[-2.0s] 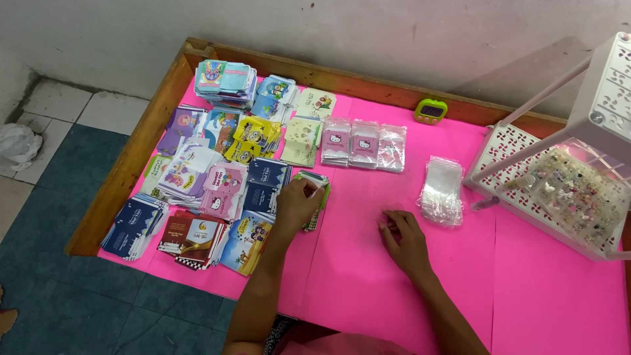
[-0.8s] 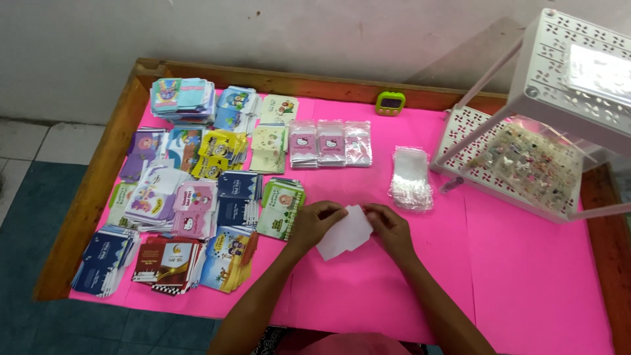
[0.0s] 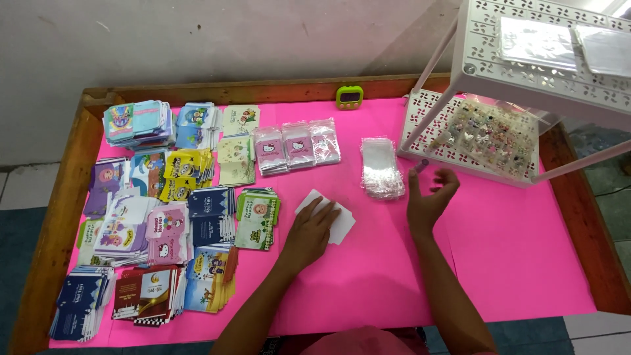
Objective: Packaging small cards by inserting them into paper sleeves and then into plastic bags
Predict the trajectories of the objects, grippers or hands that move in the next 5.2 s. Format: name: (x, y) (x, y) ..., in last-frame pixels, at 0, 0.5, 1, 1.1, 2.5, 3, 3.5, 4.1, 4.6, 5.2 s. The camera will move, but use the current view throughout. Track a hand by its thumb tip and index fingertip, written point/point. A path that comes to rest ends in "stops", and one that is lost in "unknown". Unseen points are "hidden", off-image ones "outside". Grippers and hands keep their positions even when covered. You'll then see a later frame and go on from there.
small purple glue stick: (419, 167) (388, 208) (362, 228) (359, 232) (357, 231) (355, 234) (341, 206) (356, 230) (345, 243) (342, 205)
left hand: (327, 227)/(339, 210) (325, 223)/(329, 211) (328, 225)/(330, 215) stops
right hand: (412, 171)/(439, 171) (381, 209)/(392, 201) (347, 227)/(355, 220) (344, 231)/(351, 225) (346, 228)/(350, 225) (343, 232)/(349, 228) (329, 206)/(336, 203) (345, 229)/(351, 226) (333, 243)/(337, 238) (330, 206)/(337, 202)

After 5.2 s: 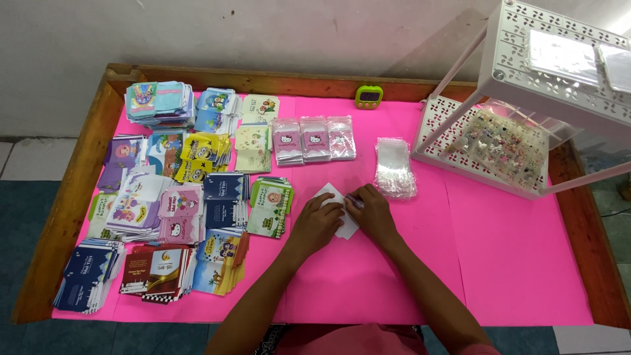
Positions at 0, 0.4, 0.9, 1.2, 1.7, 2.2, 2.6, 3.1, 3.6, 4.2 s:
small purple glue stick: (355, 201) (369, 216) (358, 238) (369, 216) (352, 199) (360, 236) (368, 224) (351, 198) (366, 230) (368, 218)
left hand: (341, 220)/(342, 214) (343, 220)/(344, 203) (341, 220)/(339, 200) (341, 220)/(341, 206) (341, 221)/(341, 206) (341, 221)/(341, 202) (342, 221)/(342, 205) (341, 221)/(342, 209) stops
right hand: (345, 201)/(352, 197) (359, 217)/(365, 212) (347, 238)/(351, 234) (359, 216)/(365, 212) (342, 198)/(348, 195) (351, 234)/(356, 232) (356, 225)/(364, 220) (342, 197)/(348, 196) (359, 229)/(364, 227) (358, 218)/(365, 216)

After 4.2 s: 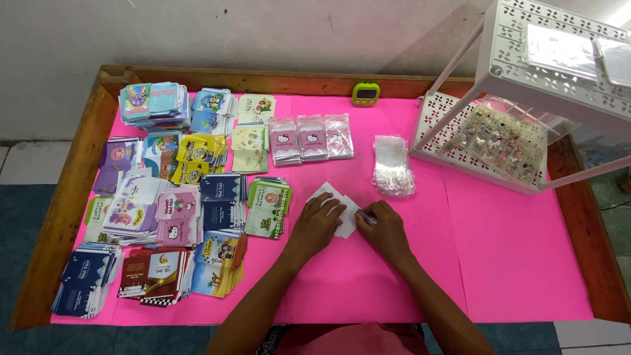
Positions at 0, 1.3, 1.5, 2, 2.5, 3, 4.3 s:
small purple glue stick: (368, 217) (366, 222) (360, 209) (362, 211) (352, 241) (353, 201) (358, 207)
right hand: (357, 217)/(364, 215) (355, 223)/(362, 219) (351, 209)/(358, 206) (353, 210)/(361, 207) (343, 241)/(348, 237) (346, 201)/(354, 199) (349, 207)/(357, 205)

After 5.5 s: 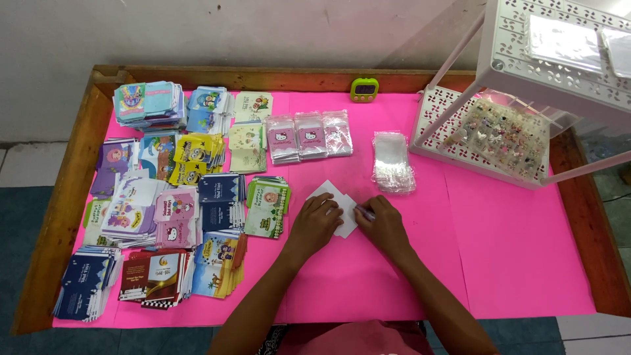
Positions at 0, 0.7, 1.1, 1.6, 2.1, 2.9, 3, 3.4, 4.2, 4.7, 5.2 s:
small purple glue stick: (366, 213) (367, 222) (353, 239) (353, 200) (365, 226) (356, 203) (352, 199) (368, 218) (356, 206) (361, 209) (359, 240)
left hand: (341, 219)/(341, 212) (341, 219)/(341, 213) (340, 220)/(340, 213) (341, 219)/(340, 212) (341, 220)/(340, 213) (342, 219)/(341, 213) (342, 219)/(340, 214) (343, 219)/(336, 199) (343, 220)/(338, 203) (341, 220)/(338, 207) (343, 219)/(347, 206)
right hand: (356, 212)/(364, 210) (360, 220)/(366, 219) (344, 240)/(348, 235) (345, 200)/(353, 198) (360, 226)/(366, 224) (349, 204)/(356, 201) (343, 198)/(350, 196) (357, 218)/(366, 216) (349, 207)/(356, 203) (353, 211)/(360, 207) (347, 238)/(350, 231)

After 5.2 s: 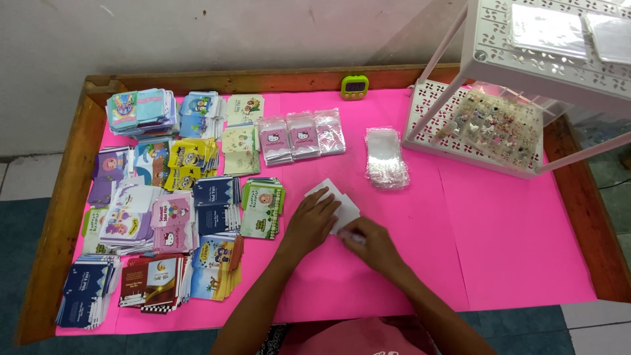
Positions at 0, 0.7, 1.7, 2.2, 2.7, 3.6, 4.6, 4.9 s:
small purple glue stick: (354, 237) (426, 165) stops
left hand: (337, 217)/(340, 203) (344, 236)/(347, 214) (336, 225)/(344, 226) (341, 229)/(346, 228) (341, 229)/(346, 227) (331, 233)/(345, 228) stops
right hand: (341, 236)/(344, 228) (418, 166)/(429, 159) (361, 222)/(364, 221) (361, 223)/(365, 220) (359, 223)/(364, 214) (363, 222)/(367, 212) (342, 236)/(350, 244) (353, 231)/(362, 240)

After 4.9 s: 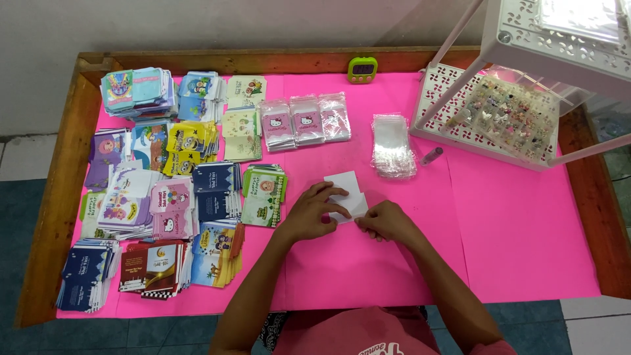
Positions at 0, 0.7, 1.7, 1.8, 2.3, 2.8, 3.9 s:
white-backed paper sleeve: (345, 197) (344, 197) (344, 196) (344, 197) (346, 197) (339, 202) (341, 212)
left hand: (333, 224)/(347, 217) (333, 224)/(347, 215) (332, 223)/(347, 209) (331, 223)/(347, 208) (342, 222)/(349, 202) (336, 208)/(333, 207) (342, 201)/(347, 197)
right hand: (358, 223)/(366, 232) (349, 225)/(356, 234) (347, 224)/(356, 232) (345, 227)/(354, 234) (371, 205)/(378, 210) (362, 205)/(364, 186) (363, 209)/(357, 197)

